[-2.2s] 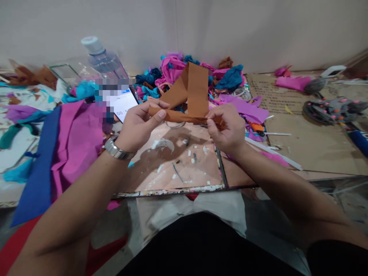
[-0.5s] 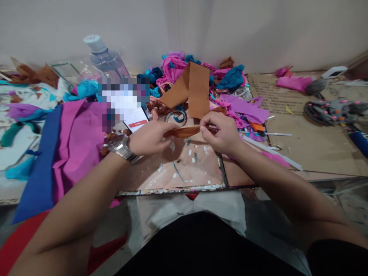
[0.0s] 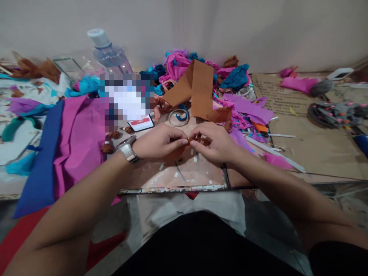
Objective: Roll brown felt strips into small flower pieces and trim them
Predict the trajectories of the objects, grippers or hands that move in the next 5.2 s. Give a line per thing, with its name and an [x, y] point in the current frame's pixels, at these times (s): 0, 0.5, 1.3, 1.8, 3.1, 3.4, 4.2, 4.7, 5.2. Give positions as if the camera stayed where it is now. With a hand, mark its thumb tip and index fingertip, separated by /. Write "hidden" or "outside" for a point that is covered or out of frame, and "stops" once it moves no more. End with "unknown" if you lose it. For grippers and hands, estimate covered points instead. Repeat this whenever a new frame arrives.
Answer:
brown felt strip: [189, 141] [188, 142] [179, 151] [171, 155] [189, 143] [191, 142] [188, 144] [185, 145] [183, 147]
left hand: [190, 143]/[182, 150] [191, 142]/[187, 150] [190, 141]/[189, 152] [186, 144]/[189, 152] [188, 143]/[184, 149] [188, 144]/[186, 147] [189, 140]/[187, 145] [189, 143]/[183, 149] [187, 141]/[186, 148]
right hand: [191, 143]/[192, 142] [192, 140]/[192, 141] [192, 140]/[189, 140] [192, 144]/[189, 144] [191, 142]/[191, 144] [193, 143]/[191, 146] [196, 138]/[196, 140] stops

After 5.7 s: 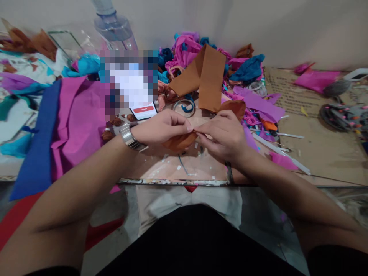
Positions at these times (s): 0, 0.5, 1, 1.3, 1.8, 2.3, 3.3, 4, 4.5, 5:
brown felt strip: [185, 140] [189, 139] [197, 136] [195, 136] [196, 136] [193, 137] [190, 140] [195, 130] [196, 133] [193, 141]
left hand: [197, 130]/[190, 139] [194, 132]/[190, 139] [194, 135]/[192, 138] [195, 134]/[190, 138] [198, 135]/[194, 137] [197, 130]/[193, 137] [197, 130]/[193, 139] [183, 126]/[196, 123] [191, 134]/[195, 124] [194, 132]/[186, 137]
right hand: [200, 133]/[196, 133] [198, 132]/[197, 133] [200, 135]/[198, 137] [198, 133]/[198, 135] [201, 132]/[203, 134] [200, 133]/[200, 134] [200, 131]/[199, 132] [203, 128]/[202, 128] [204, 130]/[202, 129] [198, 134]/[198, 133]

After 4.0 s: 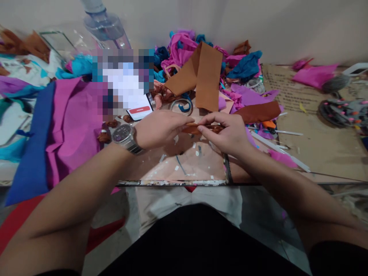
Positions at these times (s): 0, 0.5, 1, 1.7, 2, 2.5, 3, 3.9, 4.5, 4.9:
brown felt strip: [193, 130] [193, 132] [191, 141] [192, 138] [192, 142] [190, 143] [186, 144] [189, 141] [193, 136] [192, 138]
left hand: [180, 125]/[193, 122] [188, 134]/[193, 123] [191, 132]/[184, 137] [188, 135]/[179, 140] [192, 140]/[181, 144] [195, 135]/[185, 142] [192, 133]/[190, 141] [194, 133]/[187, 139] [191, 131]/[192, 131] [194, 132]/[193, 134]
right hand: [200, 128]/[199, 128] [202, 130]/[199, 129] [195, 133]/[195, 133] [202, 128]/[199, 129] [198, 133]/[194, 132] [197, 132]/[195, 133] [196, 134]/[192, 135] [194, 132]/[195, 135] [197, 127]/[198, 131] [197, 129]/[198, 133]

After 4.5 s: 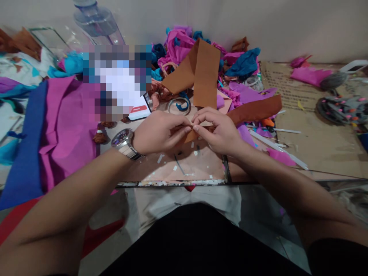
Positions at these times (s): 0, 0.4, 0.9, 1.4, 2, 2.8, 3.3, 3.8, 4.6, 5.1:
left hand: [189, 130]/[190, 130] [192, 132]/[191, 133] [194, 130]/[187, 136] [193, 125]/[184, 136] [194, 123]/[182, 136] [194, 122]/[188, 136] [194, 125]/[187, 135] [191, 126]/[189, 133] [190, 129]/[194, 130] [191, 129]/[193, 132]

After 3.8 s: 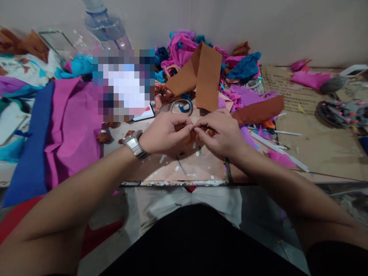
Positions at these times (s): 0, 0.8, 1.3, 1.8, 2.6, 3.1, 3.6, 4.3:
left hand: [193, 128]/[191, 134] [193, 130]/[196, 132] [194, 130]/[195, 133] [190, 127]/[194, 129] [193, 126]/[192, 135] [194, 123]/[192, 133] [194, 120]/[193, 131] [195, 118]/[190, 130]

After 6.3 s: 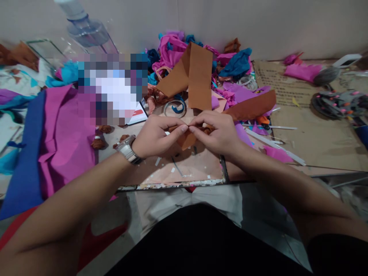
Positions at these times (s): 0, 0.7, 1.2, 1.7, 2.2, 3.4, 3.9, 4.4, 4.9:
brown felt strip: [187, 139] [185, 138] [184, 138] [186, 141] [187, 138] [187, 132] [189, 129] [187, 135] [186, 138]
left hand: [189, 128]/[188, 132] [190, 124]/[184, 136] [190, 127]/[185, 135] [187, 132]/[185, 135] [187, 133]/[187, 132] [185, 120]/[183, 123] [181, 117]/[183, 117] [188, 125]/[187, 123] [192, 131]/[187, 132]
right hand: [190, 128]/[190, 129] [191, 131]/[187, 131] [190, 131]/[189, 131] [189, 131]/[190, 133] [191, 130]/[192, 132] [193, 126]/[196, 129] [194, 120]/[198, 124] [192, 127]/[196, 129] [190, 130]/[191, 133]

